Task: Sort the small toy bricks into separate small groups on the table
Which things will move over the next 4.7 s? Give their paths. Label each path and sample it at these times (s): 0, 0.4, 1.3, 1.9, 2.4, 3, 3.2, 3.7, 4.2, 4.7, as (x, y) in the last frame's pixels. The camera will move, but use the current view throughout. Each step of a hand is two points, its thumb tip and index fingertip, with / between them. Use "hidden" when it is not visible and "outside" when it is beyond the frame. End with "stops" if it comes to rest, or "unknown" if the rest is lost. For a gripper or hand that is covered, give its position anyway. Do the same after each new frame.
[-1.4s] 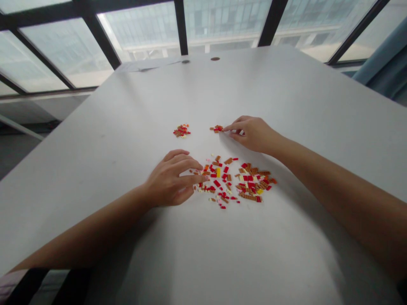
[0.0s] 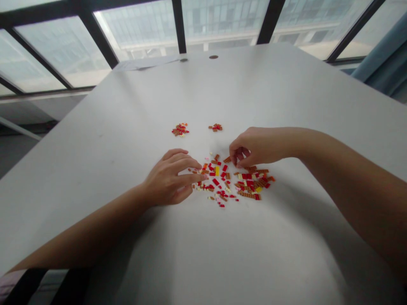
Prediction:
small cream brick: hidden hidden hidden hidden hidden hidden hidden (221, 141) (220, 138) (213, 136)
right hand: (242, 162)/(235, 166) (240, 157)/(240, 161) (248, 175)/(249, 180) (240, 172)/(247, 180) (237, 177)/(240, 180) (240, 174)/(236, 181) (240, 171)/(233, 176) (226, 137)/(221, 138) (221, 139)/(219, 137) (220, 142)/(214, 141)

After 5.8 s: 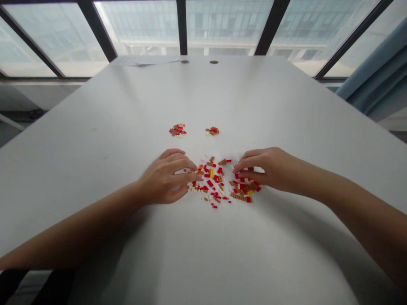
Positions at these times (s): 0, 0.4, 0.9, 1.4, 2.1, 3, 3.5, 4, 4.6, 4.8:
red rectangular brick: (238, 178) (237, 177) (236, 177) (235, 177) (220, 130) (223, 130) (216, 135) stops
right hand: (241, 173)/(233, 179) (243, 176)/(234, 184) (238, 176)/(233, 182) (242, 179)/(233, 182) (219, 136)/(217, 133) (221, 125)/(218, 127) (216, 133)/(215, 133) (214, 137)/(211, 139) (223, 130)/(216, 129) (217, 129)/(211, 128)

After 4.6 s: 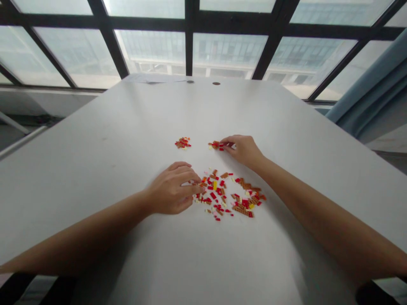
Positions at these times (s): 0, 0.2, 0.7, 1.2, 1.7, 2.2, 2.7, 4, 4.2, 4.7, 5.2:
small red brick: (238, 180) (238, 180) (238, 180) (238, 180) (238, 180) (237, 173) (224, 143) hidden hidden hidden hidden
right hand: (226, 147)/(219, 145) (221, 145)/(215, 144) (209, 146)/(205, 143) (228, 154)/(222, 149) (241, 180)/(236, 183) (238, 171)/(236, 175) (226, 145)/(223, 145) (244, 179)/(242, 181) (245, 181)/(242, 183) (250, 185)/(248, 188) (250, 186)/(246, 190)

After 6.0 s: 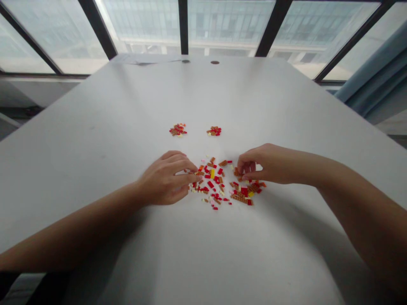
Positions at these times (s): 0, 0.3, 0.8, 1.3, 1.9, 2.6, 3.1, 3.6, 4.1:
right hand: (244, 177)/(240, 179) (242, 178)/(239, 181) (243, 168)/(239, 173) (242, 190)/(243, 195) (242, 188)/(243, 196) (241, 188)/(238, 195) (241, 167)/(238, 170) (247, 165)/(243, 170) (255, 169)/(250, 175)

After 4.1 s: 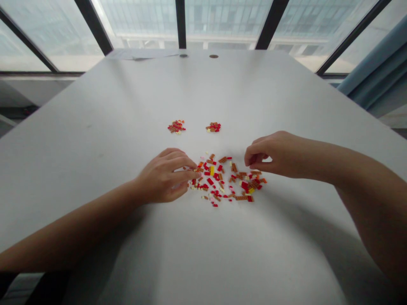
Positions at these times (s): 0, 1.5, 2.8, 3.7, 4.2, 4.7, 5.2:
tiny brown brick: hidden (237, 149) (220, 121) hidden hidden hidden hidden
small orange brick: hidden (248, 175) (248, 175) (250, 172) (247, 173) (236, 141) (216, 125)
right hand: (255, 165)/(250, 172) (240, 148)/(237, 151) (228, 123)/(220, 123) (255, 171)/(254, 174) (253, 171)/(251, 173) (239, 142)/(238, 144) (219, 126)/(217, 126)

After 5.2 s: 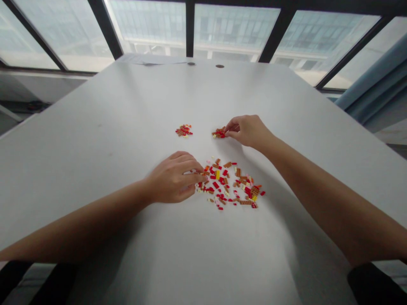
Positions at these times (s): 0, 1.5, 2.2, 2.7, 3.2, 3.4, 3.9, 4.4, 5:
small yellow brick: hidden hidden hidden hidden hidden hidden hidden (240, 171) (245, 157)
right hand: (227, 133)/(225, 133) (261, 185)/(260, 189) (262, 182)/(262, 191) (263, 184)/(262, 192) (261, 186)/(259, 195) (260, 185)/(261, 195) (263, 192)/(266, 201) (255, 185)/(256, 195) (244, 161)/(241, 156)

